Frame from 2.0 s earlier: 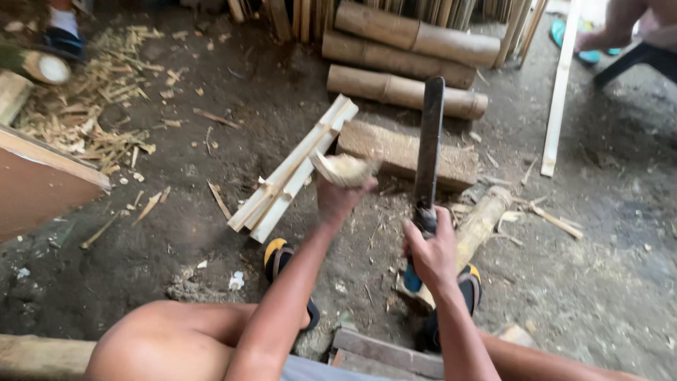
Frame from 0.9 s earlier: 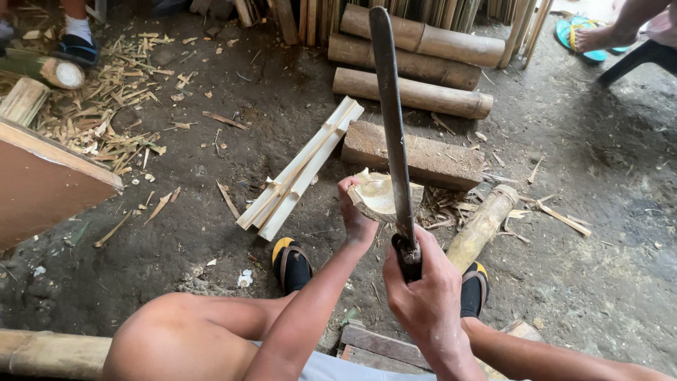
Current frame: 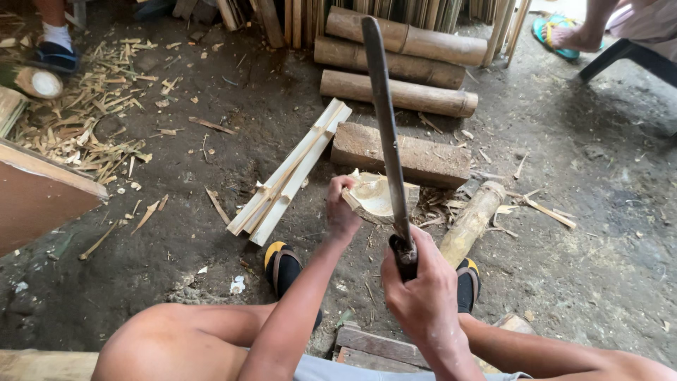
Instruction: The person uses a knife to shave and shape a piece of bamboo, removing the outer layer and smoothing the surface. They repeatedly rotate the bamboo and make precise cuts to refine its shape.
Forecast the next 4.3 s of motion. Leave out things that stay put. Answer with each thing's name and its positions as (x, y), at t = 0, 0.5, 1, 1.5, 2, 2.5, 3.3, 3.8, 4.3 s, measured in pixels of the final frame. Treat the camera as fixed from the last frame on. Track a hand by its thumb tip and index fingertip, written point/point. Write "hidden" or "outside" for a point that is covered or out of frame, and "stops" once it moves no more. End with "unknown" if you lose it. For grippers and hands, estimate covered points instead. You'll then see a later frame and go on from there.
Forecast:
machete with blue-tipped handle: (392, 167) (391, 128) (390, 126) (369, 103) (418, 90) (382, 130) (362, 114) (346, 170) (359, 226)
wide split bamboo piece: (376, 198) (380, 182) (381, 171) (379, 152) (415, 141) (422, 136) (426, 94) (377, 125) (341, 136)
left hand: (375, 190)/(357, 182) (377, 185)/(367, 189) (378, 201)/(358, 184) (358, 197)/(352, 194) (349, 13)/(338, 51) (346, 82)/(340, 108) (424, 112)/(405, 86) (391, 137)/(366, 128) (359, 145)/(351, 145)
right hand: (391, 252)/(402, 232) (407, 235)/(424, 225) (413, 185)/(425, 178) (425, 156)/(424, 158) (466, 146)/(459, 137) (435, 164)/(421, 145) (378, 177)/(386, 167) (362, 215)/(369, 215) (370, 251)/(374, 248)

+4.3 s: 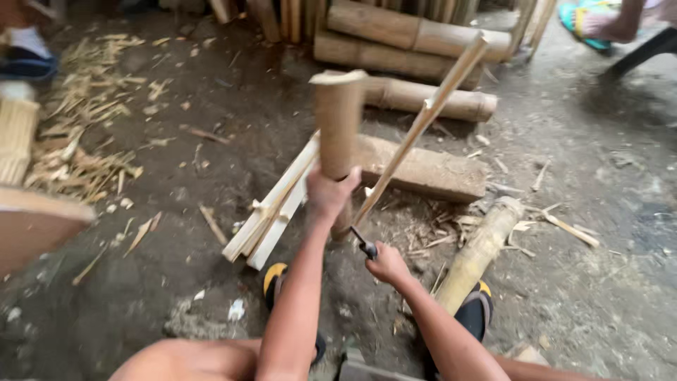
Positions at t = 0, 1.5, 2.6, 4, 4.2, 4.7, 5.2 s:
machete with blue-tipped handle: (362, 241) (394, 202) (407, 203) (404, 211) stops
wide split bamboo piece: (338, 153) (410, 156) (356, 140) (320, 176) stops
narrow bamboo strip: (419, 129) (314, 169) (322, 165) stops
pale wooden club: (476, 257) (476, 257) (476, 257) (487, 263) (507, 263) outside outside
left hand: (360, 171)/(351, 169) (323, 187)/(306, 167) (315, 221)/(299, 207) (479, 252)/(479, 244) (497, 249)/(495, 240) outside (637, 360)/(636, 354)
right hand: (375, 270)/(378, 265) (380, 229)/(386, 233) (389, 233)/(394, 240) (476, 255)/(503, 264) (502, 252)/(515, 257) outside (615, 361)/(634, 358)

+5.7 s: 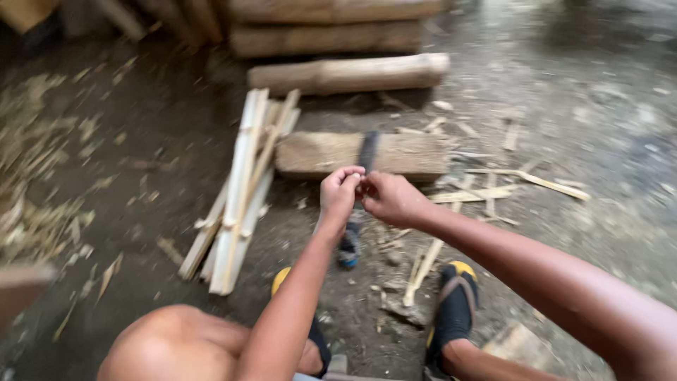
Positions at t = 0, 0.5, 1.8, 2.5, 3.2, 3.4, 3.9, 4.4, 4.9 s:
machete with blue-tipped handle: (360, 196) (360, 196) (360, 196) (389, 204) (376, 187) (378, 230) (323, 214) (333, 203) (317, 192)
wide split bamboo piece: (239, 190) (250, 168) (339, 50) (317, 77) hidden hidden outside outside outside
left hand: (354, 178)/(361, 174) (267, 188)/(245, 185) (376, 113)/(380, 102) (346, 123)/(323, 70) (267, 197)/(259, 191) (208, 237)/(195, 226) (211, 280)/(177, 271) (216, 285)/(180, 273) (197, 263)/(151, 253)
right hand: (362, 199)/(361, 189) (287, 203)/(288, 200) (402, 182)/(396, 178) (369, 244)/(392, 240) (372, 259)/(378, 253) (387, 269)/(396, 258) (343, 299)/(350, 285) (349, 301)/(355, 288) (354, 270)/(359, 261)

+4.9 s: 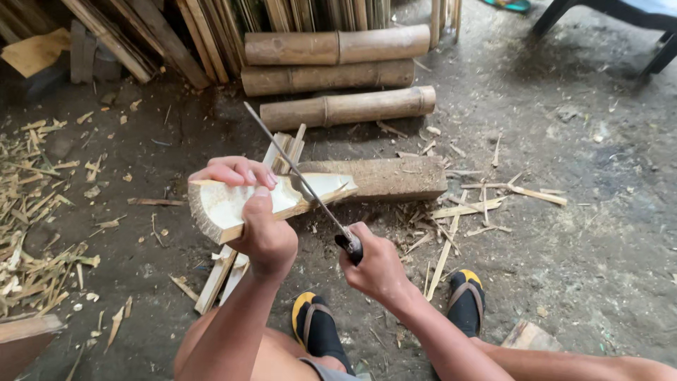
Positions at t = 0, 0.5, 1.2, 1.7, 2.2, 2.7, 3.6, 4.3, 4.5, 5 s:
machete with blue-tipped handle: (312, 193) (337, 189) (333, 196) (325, 190) (334, 190) (312, 182) (384, 218) (344, 168) (339, 189) (351, 159)
wide split bamboo piece: (277, 199) (279, 195) (321, 243) (323, 240) (295, 222) (289, 216) (301, 219) (300, 235) (296, 234) (295, 230)
left hand: (260, 195)/(235, 184) (258, 193)/(239, 184) (313, 278)/(295, 266) (311, 280)/(288, 264) (271, 243)/(247, 229) (266, 243)/(241, 229) (290, 233)/(309, 199) (312, 225)/(313, 231) (309, 226)/(311, 232) (305, 224)/(305, 229)
right hand: (351, 248)/(354, 242) (364, 241)/(364, 235) (363, 262)/(364, 254) (353, 259)/(357, 247) (356, 241)/(358, 232) (347, 231)/(349, 224) (389, 257)/(394, 251) (365, 252)/(376, 246) (363, 255)/(368, 251) (361, 253)/(368, 247)

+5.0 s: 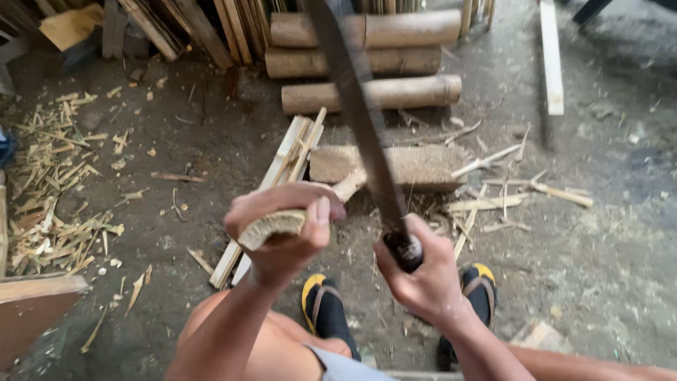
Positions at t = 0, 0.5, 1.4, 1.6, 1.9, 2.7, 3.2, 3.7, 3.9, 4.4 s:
machete with blue-tipped handle: (370, 148) (354, 174) (388, 217) (339, 193) (328, 197) (368, 188) (346, 190) (375, 202) (375, 192) (398, 210)
wide split bamboo piece: (312, 206) (305, 200) (302, 192) (310, 188) (293, 191) (282, 176) (292, 174) (285, 173) (284, 172) (285, 180)
left hand: (322, 201)/(322, 207) (303, 193)/(309, 199) (274, 176)/(288, 186) (274, 182)/(288, 191) (252, 169)/(270, 178) (242, 161)/(259, 166) (254, 165)/(271, 172) (244, 160)/(262, 166) (242, 157)/(262, 167) (232, 157)/(252, 170)
right hand: (374, 241)/(382, 236) (374, 232)/(381, 220) (391, 249)/(395, 250) (374, 254)/(376, 242) (366, 252)/(367, 245) (389, 237)/(392, 236) (375, 251)/(378, 244) (385, 240)/(389, 238) (386, 235)/(389, 229) (396, 237)/(401, 238)

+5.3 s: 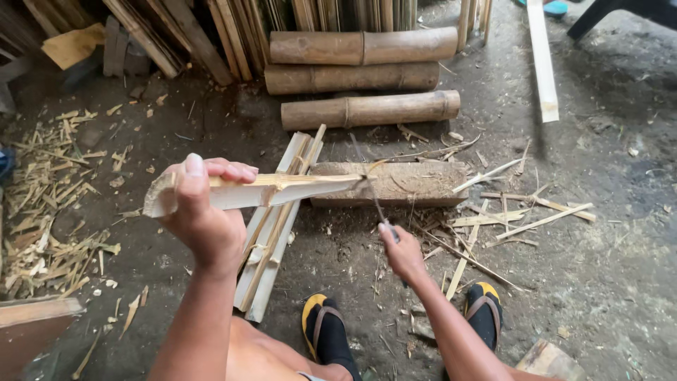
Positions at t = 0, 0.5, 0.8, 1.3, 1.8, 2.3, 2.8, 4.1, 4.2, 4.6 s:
machete with blue-tipped handle: (378, 206) (392, 205) (396, 204) (393, 201) (393, 201) (394, 205) (404, 238) (375, 183) stops
wide split bamboo piece: (264, 190) (259, 182) (253, 175) (244, 161) (235, 160) (252, 172) (284, 201) (324, 200) stops
left hand: (192, 161)/(214, 173) (176, 155)/(201, 167) (176, 150)/(200, 162) (177, 154)/(197, 163) (166, 151)/(187, 164) (175, 144)/(200, 161) (258, 171)/(250, 153) (349, 195)/(343, 193) (351, 193)/(345, 189) (346, 191)/(340, 184)
right hand: (379, 223)/(381, 240) (394, 226)/(404, 229) (393, 233)/(413, 229) (364, 197)/(348, 156) (354, 195)/(339, 157) (397, 247)/(409, 227) (399, 260)/(404, 254) (383, 231)/(389, 221) (388, 239)/(396, 229) (382, 228)/(394, 217)

